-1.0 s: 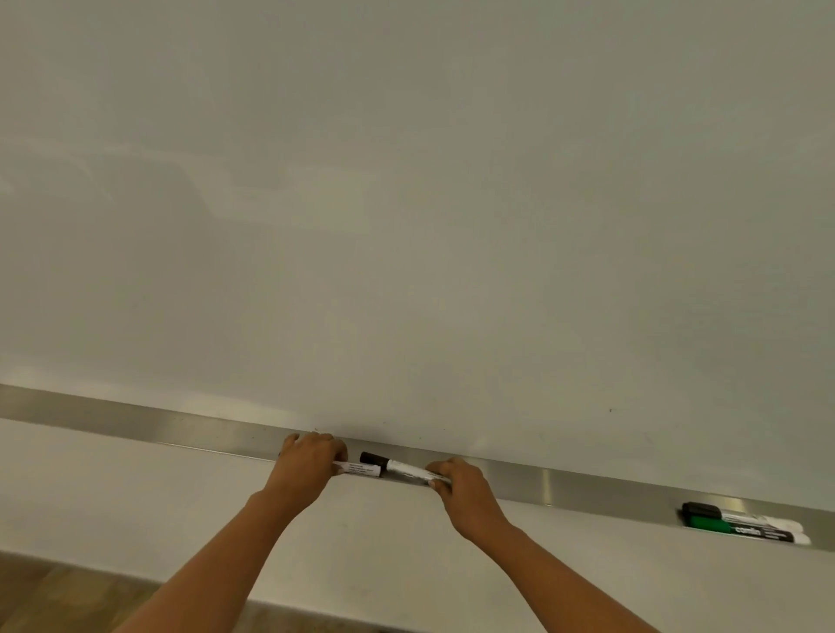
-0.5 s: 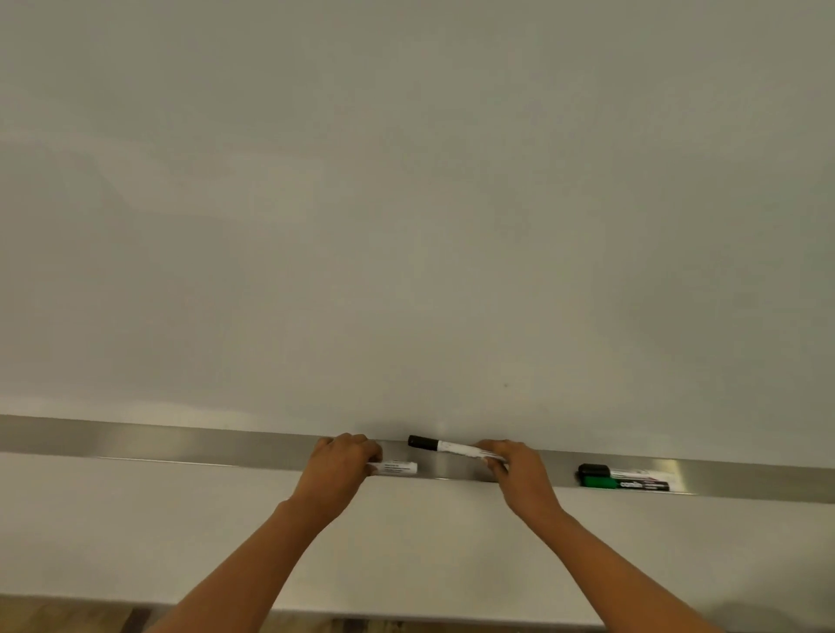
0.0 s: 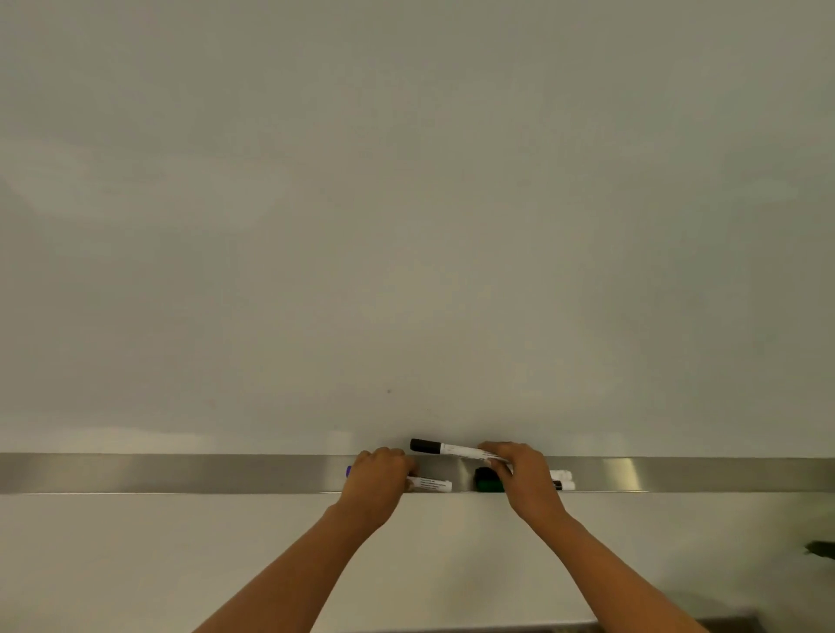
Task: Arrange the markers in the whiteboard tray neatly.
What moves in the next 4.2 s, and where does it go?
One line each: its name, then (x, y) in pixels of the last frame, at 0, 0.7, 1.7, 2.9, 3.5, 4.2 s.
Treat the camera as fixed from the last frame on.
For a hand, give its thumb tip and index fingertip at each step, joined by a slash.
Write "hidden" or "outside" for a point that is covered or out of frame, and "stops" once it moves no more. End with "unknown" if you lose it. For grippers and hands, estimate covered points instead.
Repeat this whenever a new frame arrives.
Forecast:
white marker with blue cap: (399, 480) (424, 482) (435, 485) stops
white marker with black cap: (459, 452) (476, 450) (475, 448) (428, 471) (433, 473) (435, 473)
left hand: (401, 466)/(408, 462) (435, 471)/(435, 466) (405, 458)/(418, 450) (374, 446)/(359, 442) (382, 447)/(359, 442) (435, 474)/(423, 442)
right hand: (491, 458)/(479, 444) (511, 454)/(498, 441) (506, 451)/(493, 439) (566, 454)/(554, 450) (579, 461)/(565, 463) (513, 471)/(509, 459)

